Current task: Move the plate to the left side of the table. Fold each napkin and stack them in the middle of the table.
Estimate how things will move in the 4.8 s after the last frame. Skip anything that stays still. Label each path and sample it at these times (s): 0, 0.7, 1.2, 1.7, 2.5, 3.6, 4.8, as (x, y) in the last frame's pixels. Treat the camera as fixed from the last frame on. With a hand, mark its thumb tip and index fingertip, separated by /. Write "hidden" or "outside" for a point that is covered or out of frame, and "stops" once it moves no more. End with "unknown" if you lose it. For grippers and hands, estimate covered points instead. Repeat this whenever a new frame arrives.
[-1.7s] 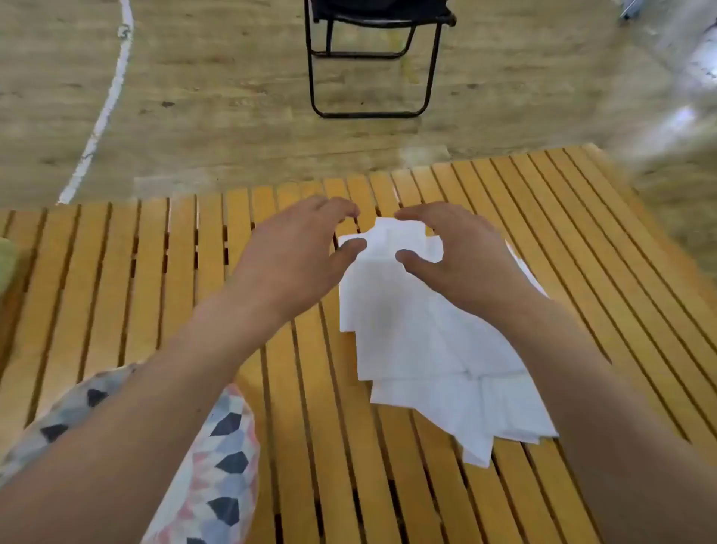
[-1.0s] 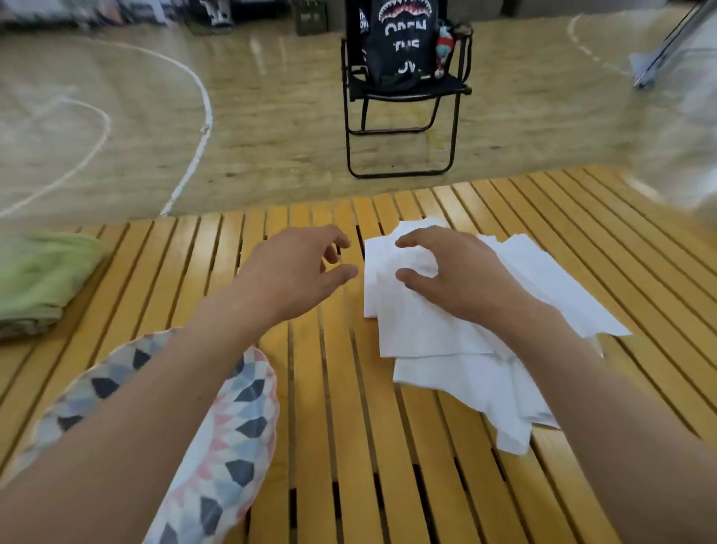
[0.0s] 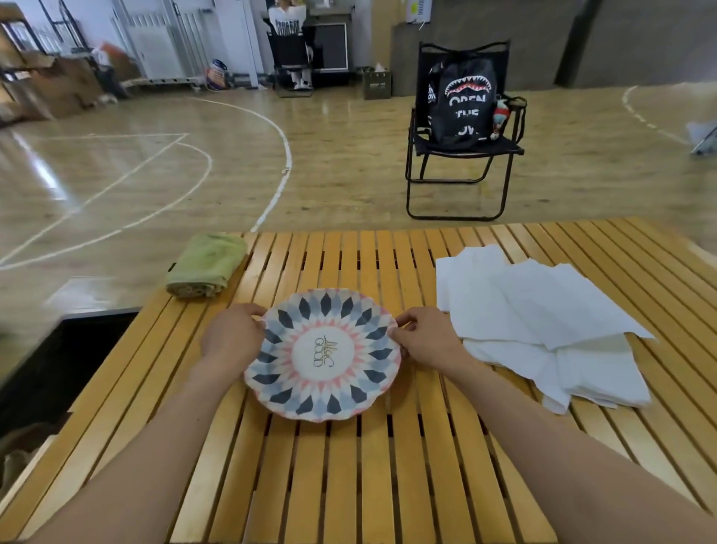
patterned paper plate: (324, 353) (340, 326) stops
white paper napkin: hidden (558, 291) (557, 299) (506, 309) (493, 359) (469, 380) (480, 345)
left hand: (256, 319)/(260, 309) (472, 271)/(463, 264) (531, 292)/(516, 284) (509, 290)/(501, 292) (495, 305)/(500, 308) (490, 352)/(473, 328) (432, 335)/(456, 313)
right hand: (389, 324)/(395, 324) (558, 285)/(568, 275) (602, 294)/(601, 295) (534, 300)/(528, 300) (499, 336)/(488, 328) (480, 325)/(480, 324) (519, 313)/(506, 311)

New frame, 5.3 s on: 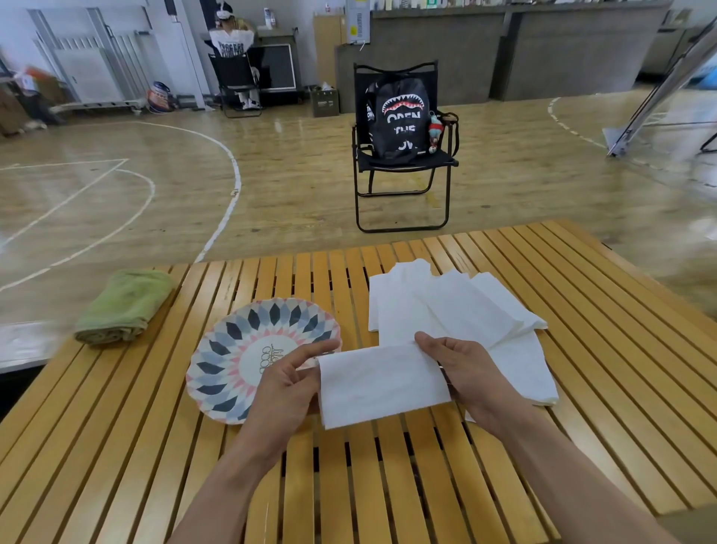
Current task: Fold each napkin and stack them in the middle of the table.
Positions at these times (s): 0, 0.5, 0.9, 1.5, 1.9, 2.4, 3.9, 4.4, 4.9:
white paper napkin: (383, 384) (375, 387) (384, 394) (387, 452) (390, 446) (384, 458) (384, 458) (384, 458) hidden
white paper napkin: hidden hidden hidden (465, 312) (465, 312) (460, 305) (363, 380) (392, 406) (383, 448)
left hand: (324, 363)/(341, 347) (318, 362)/(343, 354) (313, 360)/(341, 362) (350, 424)/(335, 402) (372, 421)/(374, 410) (366, 363)/(354, 333) (333, 360)/(336, 346) (340, 382)/(340, 391) (346, 397)/(335, 387)
right hand: (417, 333)/(409, 351) (405, 352)/(419, 343) (407, 376)/(414, 341) (412, 420)/(418, 394) (499, 308)/(528, 295) (481, 315)/(481, 316) (415, 427)/(400, 356) (413, 377)/(413, 380) (415, 430)/(430, 403)

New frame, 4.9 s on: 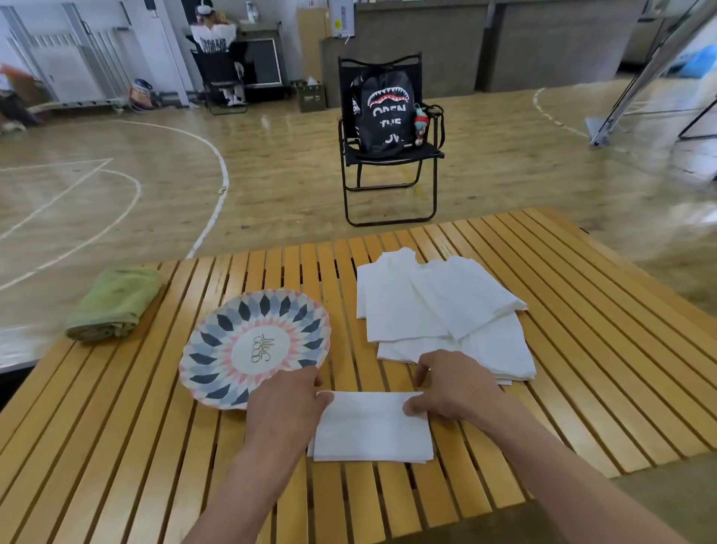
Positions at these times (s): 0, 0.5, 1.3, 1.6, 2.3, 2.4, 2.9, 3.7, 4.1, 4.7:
white paper napkin: (457, 296) (457, 296) (452, 293) (454, 281) (370, 415) (371, 416) stops
white paper napkin: hidden hidden hidden hidden (409, 308) (409, 308) (409, 308) (427, 298) (435, 286) (424, 313)
left hand: (335, 378)/(324, 370) (354, 386)/(362, 371) (416, 296)/(414, 279) (439, 280)/(417, 259) (359, 391)/(357, 384) (360, 394)/(359, 389) (376, 341)/(368, 331) (378, 318)/(371, 309) (420, 279)/(382, 234) (396, 300)/(363, 251)
right hand: (401, 407)/(415, 382) (452, 321)/(457, 291) (474, 297)/(469, 295) (477, 279)/(465, 275) (407, 398)/(417, 401) (407, 401)/(423, 407) (423, 322)/(441, 329) (465, 288)/(463, 290) (469, 266)/(465, 273) (450, 282)/(444, 270)

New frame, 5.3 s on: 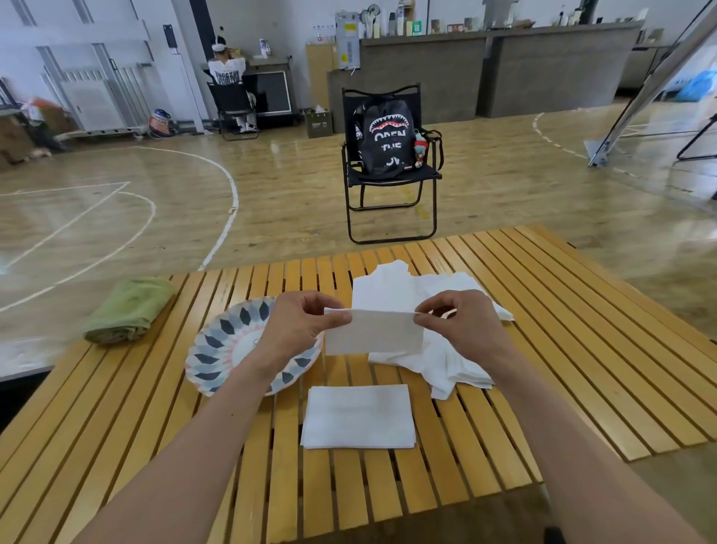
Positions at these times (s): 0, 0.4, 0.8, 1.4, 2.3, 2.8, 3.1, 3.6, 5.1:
white paper napkin: (373, 331) (358, 395) (358, 414) stops
white paper napkin: hidden hidden (397, 322) (401, 321) (393, 321) (412, 342) (406, 347) (385, 334) (403, 332)
white paper napkin: hidden hidden hidden hidden (399, 286) (428, 300) (439, 300) (462, 275) (405, 322)
left hand: (349, 312)/(343, 307) (330, 372)/(324, 363) (335, 389)/(319, 374) (389, 302)/(400, 275) (364, 259)/(372, 268) (392, 331)/(385, 303) (385, 329)/(383, 300) (372, 320)/(373, 304) (366, 296)/(373, 311)
right hand: (417, 315)/(416, 310) (400, 383)/(408, 371) (395, 401)/(410, 380) (421, 321)/(422, 317) (447, 273)/(443, 276) (471, 285)/(465, 291) (483, 285)/(466, 286) (506, 252)/(487, 261) (422, 303)/(430, 287)

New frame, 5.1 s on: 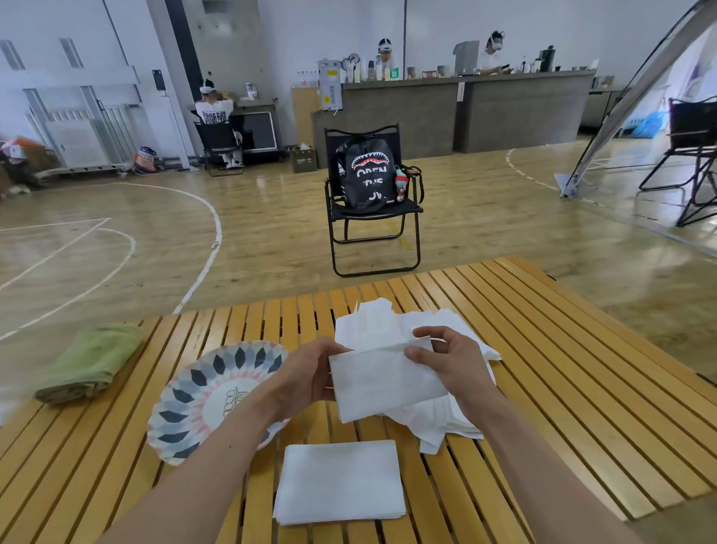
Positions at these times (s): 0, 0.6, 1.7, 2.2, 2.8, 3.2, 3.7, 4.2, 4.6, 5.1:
white paper napkin: (387, 380) (361, 391) (341, 484) (341, 484) (341, 484) (341, 484) hidden hidden hidden hidden
white paper napkin: (388, 370) (361, 386) (340, 475) (340, 475) (340, 475) hidden hidden hidden hidden hidden
white paper napkin: hidden hidden (389, 371) (375, 367) (358, 371) (342, 461) (344, 469) (342, 475) stops
white paper napkin: hidden hidden hidden hidden hidden hidden (446, 339) (446, 339) (436, 334) (406, 369)
left hand: (345, 344)/(354, 360) (329, 377)/(343, 362) (374, 358)/(374, 346) (351, 343)/(347, 341) (312, 364)/(308, 353) (304, 458)/(290, 439) (314, 460)/(299, 432) (383, 359)/(378, 352) (398, 347)/(394, 337) (371, 352)/(366, 333)
right hand: (405, 350)/(412, 332) (389, 375)/(385, 362) (449, 355)/(457, 339) (400, 381)/(413, 353) (399, 370)/(403, 367) (383, 455)/(396, 453) (382, 439)/(411, 444) (446, 359)/(452, 357) (460, 337)/(458, 340) (442, 348)/(439, 347)

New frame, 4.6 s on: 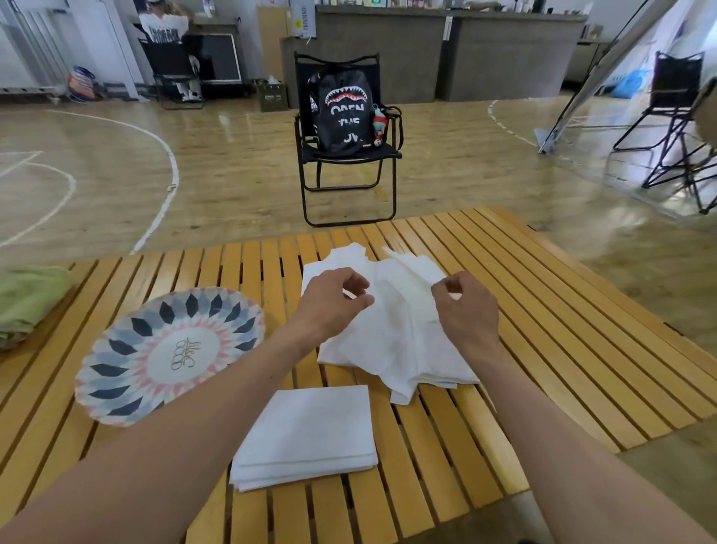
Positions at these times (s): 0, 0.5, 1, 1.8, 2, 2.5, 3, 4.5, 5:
white paper napkin: (414, 280) (380, 318) (369, 309) (383, 269) (363, 262) (339, 289) (318, 382) (307, 429) (307, 429)
white paper napkin: hidden hidden hidden (369, 357) (369, 357) (369, 357) (369, 357) (368, 316) (386, 290)
left hand: (372, 294)/(368, 284) (342, 300)/(337, 279) (336, 294)/(333, 284) (348, 261)/(349, 271) (340, 261)/(342, 256) (305, 269)/(329, 269) (272, 372)/(266, 366) (319, 307)/(316, 300) (339, 290)/(337, 291)
right hand: (440, 283)/(438, 287) (420, 295)/(417, 294) (398, 338)/(390, 316) (431, 247)/(429, 249) (404, 284)/(409, 268) (381, 276)/(378, 279) (356, 370)/(365, 356) (409, 320)/(413, 315) (417, 314)/(404, 297)

